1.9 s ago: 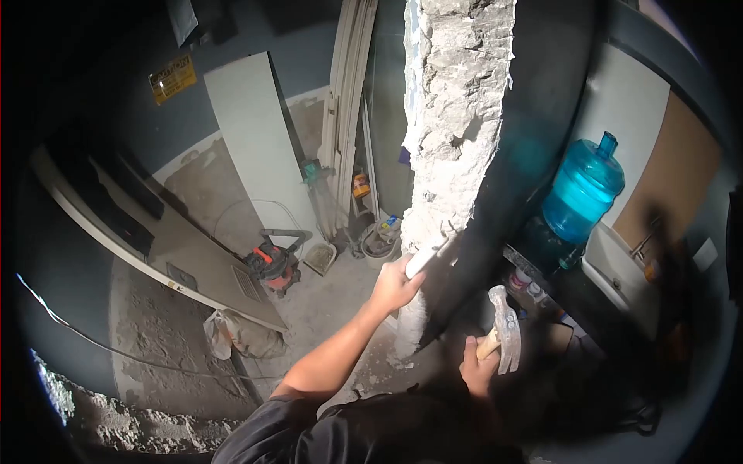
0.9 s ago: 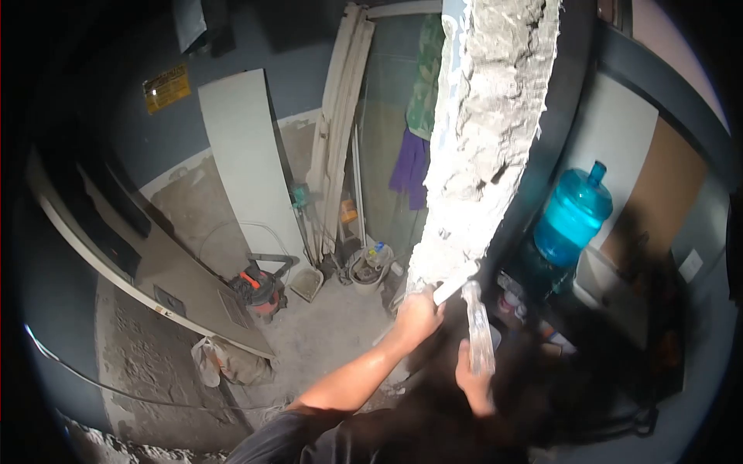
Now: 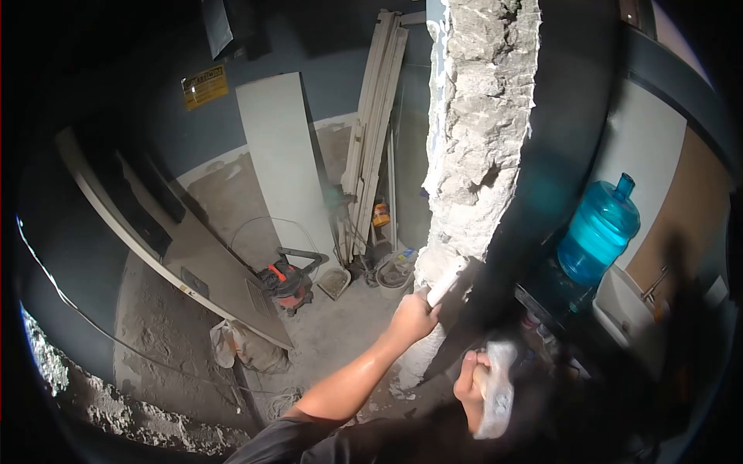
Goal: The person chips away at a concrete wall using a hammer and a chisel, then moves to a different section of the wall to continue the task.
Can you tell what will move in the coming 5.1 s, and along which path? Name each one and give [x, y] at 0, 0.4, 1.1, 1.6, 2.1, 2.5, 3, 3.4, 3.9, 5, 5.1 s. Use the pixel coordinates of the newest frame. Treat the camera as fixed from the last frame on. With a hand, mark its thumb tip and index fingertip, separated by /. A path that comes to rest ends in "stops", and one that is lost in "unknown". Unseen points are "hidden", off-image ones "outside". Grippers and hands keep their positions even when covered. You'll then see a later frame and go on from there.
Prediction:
claw hammer with wooden handle: [491, 386] [489, 389] [452, 357] [460, 402] [457, 322] [470, 371] [458, 317] [461, 325] [460, 320] hidden hidden
white flat chisel: [445, 283] [449, 282] [444, 279] [443, 278] [434, 284] [438, 280] [436, 276] [437, 275] [428, 269] hidden hidden
left hand: [437, 305]/[431, 299] [432, 304]/[426, 299] [426, 298]/[422, 292] [428, 300]/[420, 295] [433, 300]/[424, 296] [431, 299]/[419, 296] [430, 299]/[417, 294] [429, 297]/[417, 294] [418, 292]/[406, 290] outside outside
right hand: [468, 354]/[469, 359] [465, 358]/[463, 364] [431, 349]/[435, 349] [448, 357]/[446, 365] [447, 341]/[449, 346] [442, 349]/[452, 349] [443, 341]/[450, 350] [449, 343]/[449, 350] [443, 339]/[450, 343] [462, 450]/[466, 449] [462, 453]/[466, 453]

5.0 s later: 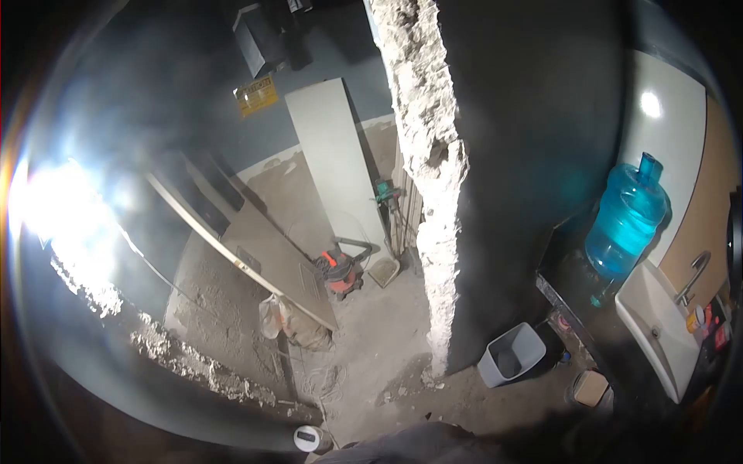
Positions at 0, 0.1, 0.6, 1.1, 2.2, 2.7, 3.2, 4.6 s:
claw hammer with wooden handle: hidden hidden [465, 450] outside outside outside hidden hidden
left hand: [339, 434]/[338, 440] [339, 440]/[338, 446] outside outside outside outside outside outside
right hand: [464, 438]/[468, 439] [462, 441]/[466, 443] outside outside outside outside outside outside

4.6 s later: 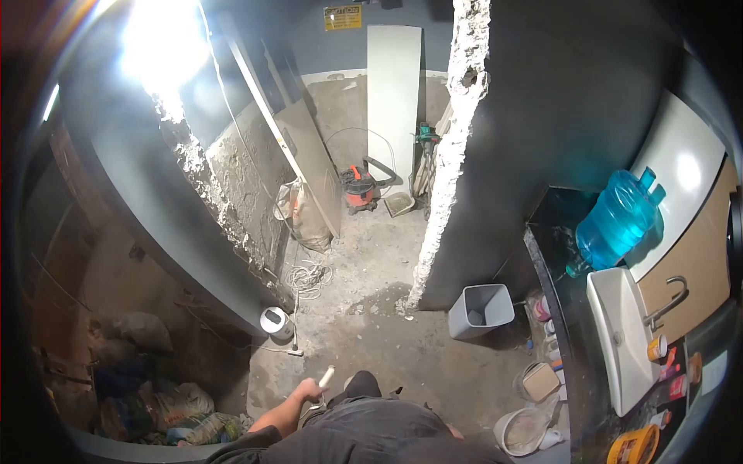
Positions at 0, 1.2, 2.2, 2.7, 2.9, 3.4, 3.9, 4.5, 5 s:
claw hammer with wooden handle: hidden [465, 233] [467, 220] [463, 211] [466, 226] [454, 207] [465, 210] stops
white flat chisel: [326, 377] [455, 149] [450, 145] [445, 145] [447, 144] [453, 151] stops
left hand: [330, 388]/[320, 393] [447, 155]/[441, 155] [442, 150]/[439, 154] [439, 150]/[434, 154] [440, 150]/[434, 154] [439, 161]/[436, 157] [441, 162]/[437, 159] [440, 159]/[434, 157] [435, 159]/[433, 158]
right hand: [438, 429]/[437, 430] [442, 230]/[443, 237] [444, 225]/[451, 227] [441, 214]/[449, 213] [448, 207]/[449, 210] [439, 192]/[444, 188] [447, 201]/[448, 208] [451, 185]/[448, 196] [448, 187]/[446, 198]

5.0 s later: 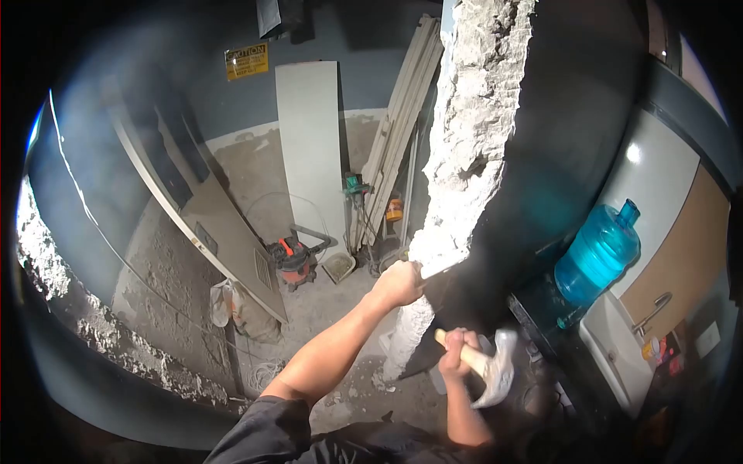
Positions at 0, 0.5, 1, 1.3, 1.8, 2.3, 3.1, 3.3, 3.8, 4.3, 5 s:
claw hammer with wooden handle: [481, 363] [439, 352] [450, 368] [447, 388] [492, 383] [458, 354] [461, 358] [459, 345] [457, 301] [458, 294] [448, 361]
white flat chisel: [440, 264] [333, 288] outside [343, 392] [431, 249] [419, 243] [419, 254] [424, 249] [427, 244] [429, 239] [419, 251]
left hand: [421, 283]/[416, 279] [333, 306]/[327, 303] outside [344, 408]/[337, 397] [419, 265]/[415, 245] [407, 253]/[412, 240] [409, 266]/[411, 250] [412, 261]/[413, 247] [417, 257]/[416, 245] [419, 255]/[416, 248] [408, 262]/[408, 250]
right hand: [456, 333]/[454, 345] [429, 367]/[438, 373] [449, 387]/[455, 379] [436, 410]/[442, 413] [467, 389]/[464, 398] [436, 343]/[434, 355] [435, 327]/[433, 338] [434, 328]/[432, 339] [433, 307]/[429, 319] [434, 303]/[432, 317] [423, 340]/[423, 352]

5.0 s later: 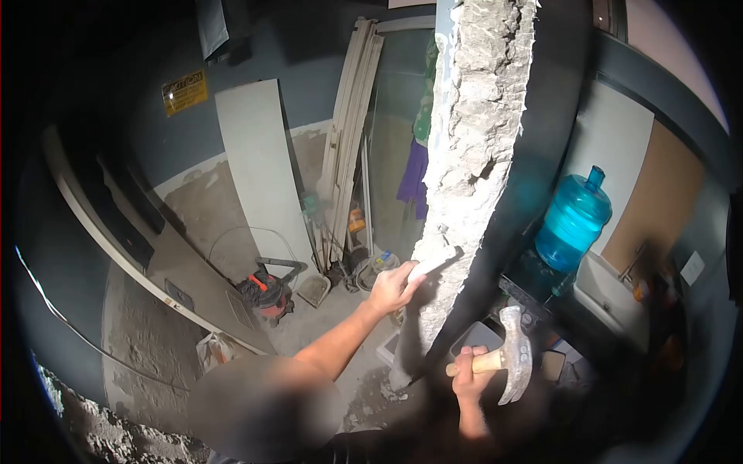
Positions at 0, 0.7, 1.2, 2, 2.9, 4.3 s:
claw hammer with wooden handle: [495, 360] [442, 307] [455, 345] [462, 361] [465, 362] [517, 227]
white flat chisel: [431, 263] [427, 262] [427, 260] [423, 256] [423, 271] [435, 229]
left hand: [422, 277]/[418, 265] [421, 276]/[415, 264] [418, 273]/[411, 263] [411, 265]/[411, 251] [414, 282]/[411, 269] [428, 238]/[400, 255]
right hand: [465, 349]/[468, 360] [424, 313]/[428, 309] [431, 325]/[427, 332] [438, 336]/[435, 343] [440, 331]/[439, 341] [519, 269]/[532, 264]

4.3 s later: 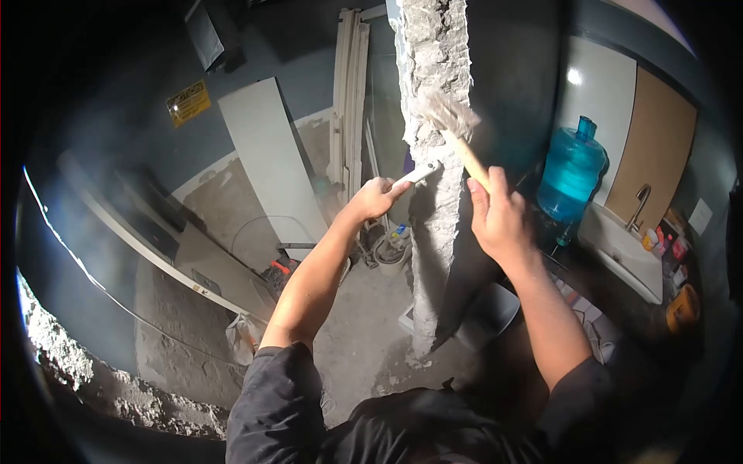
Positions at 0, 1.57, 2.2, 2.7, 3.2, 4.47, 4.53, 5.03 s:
claw hammer with wooden handle: [464, 151] [476, 138] [520, 203] [469, 302] [416, 325] [408, 229] [388, 247] [406, 246]
white flat chisel: [416, 175] [415, 174] [346, 198] [331, 406] [355, 388] [348, 403] [350, 406] [343, 402]
left hand: [409, 183]/[390, 201] [408, 182]/[389, 206] [338, 210]/[358, 224] [336, 412]/[335, 418] [358, 391]/[356, 403] [353, 406]/[353, 418] [354, 407]/[353, 419] [346, 404]/[348, 414]
right hand: [472, 184]/[487, 181] [463, 183]/[478, 188] [501, 236]/[511, 229] [470, 331]/[476, 326] [437, 316]/[459, 288] [434, 250]/[455, 244] [423, 265]/[444, 254] [428, 270]/[447, 263]

